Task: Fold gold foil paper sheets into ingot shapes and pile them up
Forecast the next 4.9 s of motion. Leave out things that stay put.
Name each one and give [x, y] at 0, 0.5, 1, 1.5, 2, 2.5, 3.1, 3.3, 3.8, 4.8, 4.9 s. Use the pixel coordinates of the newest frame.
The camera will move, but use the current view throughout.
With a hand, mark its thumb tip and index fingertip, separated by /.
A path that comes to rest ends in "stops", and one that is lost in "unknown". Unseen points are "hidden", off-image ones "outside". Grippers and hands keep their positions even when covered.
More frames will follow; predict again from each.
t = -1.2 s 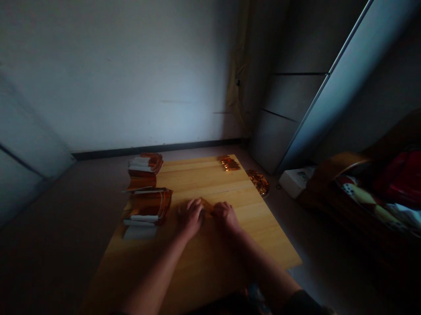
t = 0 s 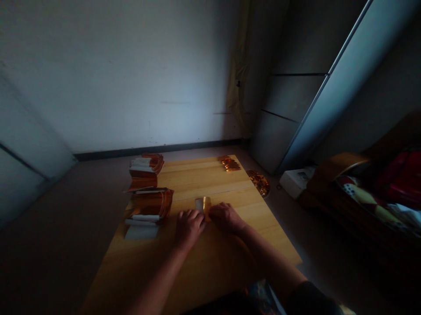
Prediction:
left hand: [204, 221]/[204, 219] [204, 218]/[204, 220] [204, 219]/[204, 220] [204, 221]/[205, 219] [204, 221]/[205, 218] [201, 226]/[205, 219] [198, 227]/[205, 220] [197, 230]/[206, 221] [197, 232]/[204, 227] [201, 229]/[207, 223] [201, 229]/[206, 224]
right hand: [212, 217]/[210, 219] [213, 214]/[207, 210] [213, 216]/[208, 210] [211, 218]/[206, 208] [211, 206]/[203, 200] [210, 218]/[206, 219] [208, 218]/[208, 218] [208, 216]/[207, 217] [207, 215]/[206, 212] stops

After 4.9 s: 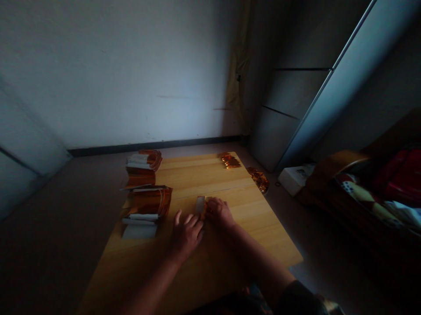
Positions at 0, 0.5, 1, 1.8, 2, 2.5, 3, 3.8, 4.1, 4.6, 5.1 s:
left hand: [201, 227]/[206, 222] [202, 229]/[207, 223] [199, 220]/[202, 221] [196, 208]/[201, 206] [196, 208]/[201, 204] [195, 213]/[201, 208] [196, 216]/[201, 208] [195, 216]/[202, 208] [201, 216]/[200, 211] stops
right hand: [206, 213]/[206, 210] [212, 210]/[209, 210] [210, 210]/[207, 209] [211, 213]/[214, 214] [211, 213]/[213, 214] [204, 202]/[199, 201] [199, 203]/[198, 201] [202, 198]/[198, 196] [212, 204]/[208, 204] [216, 209]/[212, 201] [213, 209]/[211, 209]

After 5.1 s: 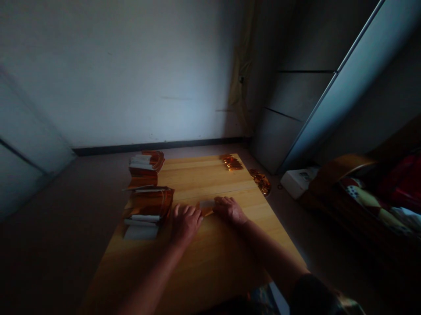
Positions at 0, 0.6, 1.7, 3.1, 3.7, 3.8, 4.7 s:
left hand: [201, 216]/[202, 212] [202, 221]/[205, 211] [205, 226]/[207, 216] [209, 227]/[209, 213] [205, 224]/[206, 213] [201, 222]/[202, 214] [197, 218]/[196, 218]
right hand: [215, 211]/[213, 211] [215, 208]/[214, 208] [210, 208]/[212, 204] [213, 209]/[214, 204] [214, 205]/[212, 205] [213, 208]/[210, 208] [211, 223]/[209, 218]

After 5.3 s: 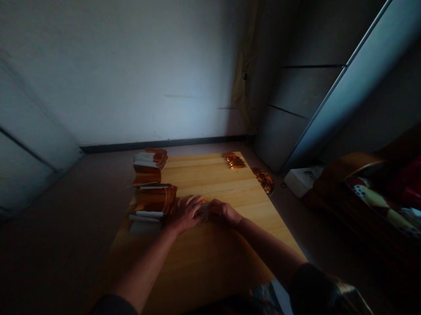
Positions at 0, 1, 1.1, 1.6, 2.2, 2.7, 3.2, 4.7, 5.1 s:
right hand: [208, 218]/[206, 218] [208, 215]/[206, 215] [208, 215]/[207, 214] [206, 213]/[206, 211] [208, 212]/[209, 210] [209, 213]/[210, 208] [211, 211]/[212, 207] [209, 219]/[210, 222] [217, 212]/[217, 215]

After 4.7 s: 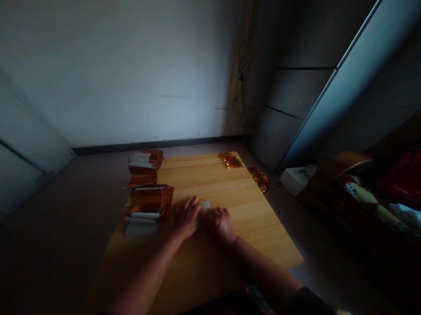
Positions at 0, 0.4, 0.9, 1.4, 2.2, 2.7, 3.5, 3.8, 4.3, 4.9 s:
gold foil paper sheet: [204, 208] [205, 206] [206, 204] [206, 203] [205, 202] stops
left hand: [198, 213]/[201, 211] [195, 213]/[202, 206] [198, 210]/[202, 204] [199, 205]/[200, 207] [196, 206]/[200, 205] [197, 203]/[197, 203] [197, 201]/[199, 198] [197, 200]/[200, 197] [195, 201]/[199, 199] [197, 202]/[198, 203]
right hand: [206, 219]/[207, 222] [213, 211]/[214, 215] [212, 209]/[215, 208] [211, 209]/[212, 206] [214, 205]/[211, 205] [214, 200]/[214, 202] [213, 197]/[215, 199] [214, 196]/[215, 198] [216, 195]/[215, 196] [209, 200]/[211, 199]

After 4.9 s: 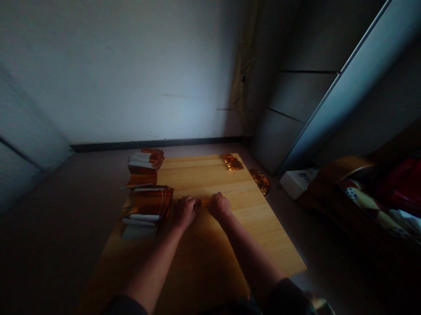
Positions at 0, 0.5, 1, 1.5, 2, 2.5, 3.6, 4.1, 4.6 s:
left hand: [198, 205]/[199, 205] [197, 205]/[198, 204] [195, 207]/[200, 205] [195, 208]/[200, 206] [191, 213]/[196, 210] [194, 214]/[194, 214] [206, 204]/[208, 202] stops
right hand: [210, 202]/[212, 202] [204, 206]/[213, 198] [217, 204]/[214, 202] [203, 202]/[201, 200] [196, 207]/[201, 199] [202, 204]/[202, 199] [215, 198]/[216, 196] stops

